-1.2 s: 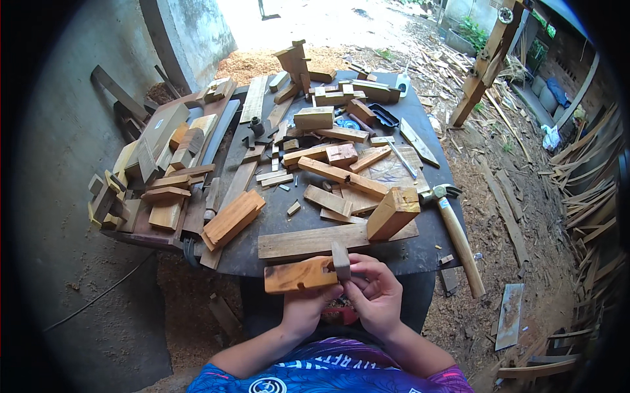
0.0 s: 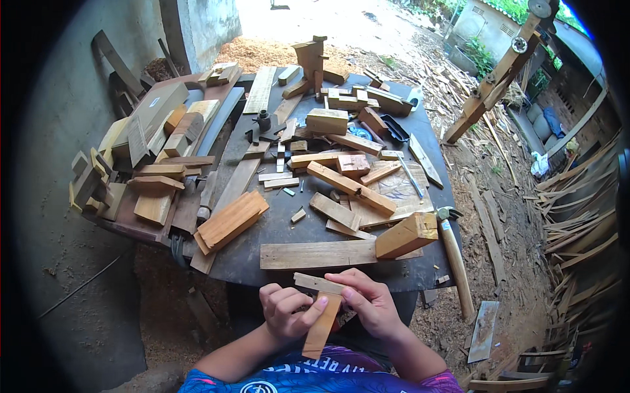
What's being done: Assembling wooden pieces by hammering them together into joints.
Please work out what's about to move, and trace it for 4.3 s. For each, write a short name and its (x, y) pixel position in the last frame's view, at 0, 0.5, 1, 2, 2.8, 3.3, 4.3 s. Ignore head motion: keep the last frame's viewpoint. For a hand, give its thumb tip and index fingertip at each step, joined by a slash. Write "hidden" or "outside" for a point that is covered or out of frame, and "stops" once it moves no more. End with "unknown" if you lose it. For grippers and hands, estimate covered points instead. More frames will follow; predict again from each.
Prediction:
notched orange-brown wooden block: (321, 324) (319, 321) (280, 273) (322, 303) (344, 324) (341, 336) (332, 325)
small grey-brown wooden slat: (319, 284) (323, 282) (330, 281) (374, 303) (386, 303) (384, 316) (382, 307)
left hand: (320, 305)/(326, 301) (324, 299)/(324, 292) (325, 296)/(314, 268) (355, 323)/(353, 291) (328, 348)/(357, 326) (334, 336)/(357, 334) (328, 302)/(357, 326)
right hand: (343, 293)/(328, 277) (343, 293)/(331, 275) (333, 306)/(334, 273) (370, 318)/(381, 298) (387, 316)/(390, 290) (381, 328)/(384, 310) (379, 319)/(380, 297)

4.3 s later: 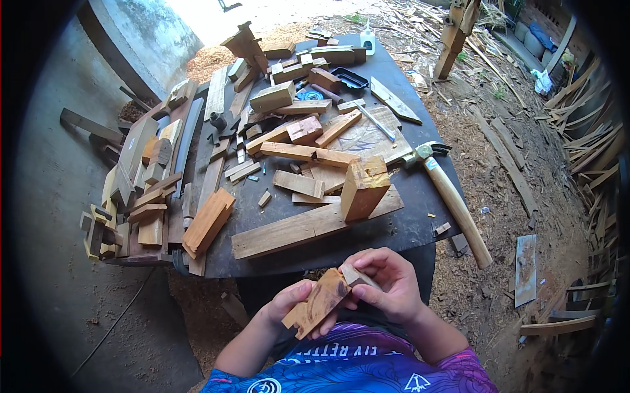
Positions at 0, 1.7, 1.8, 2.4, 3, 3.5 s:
notched orange-brown wooden block: (316, 304) (336, 303) (336, 302) (327, 297) (328, 299) (326, 302)
left hand: (301, 281)/(350, 299) (346, 317)/(344, 291) (345, 318)/(344, 292) (350, 309)/(340, 294) (323, 268)/(355, 288) (325, 265)/(352, 285)
right hand: (356, 292)/(356, 266) (361, 282)/(353, 269) (362, 284)/(354, 271) (346, 304)/(346, 281) (347, 288)/(344, 259) (343, 290)/(344, 267)

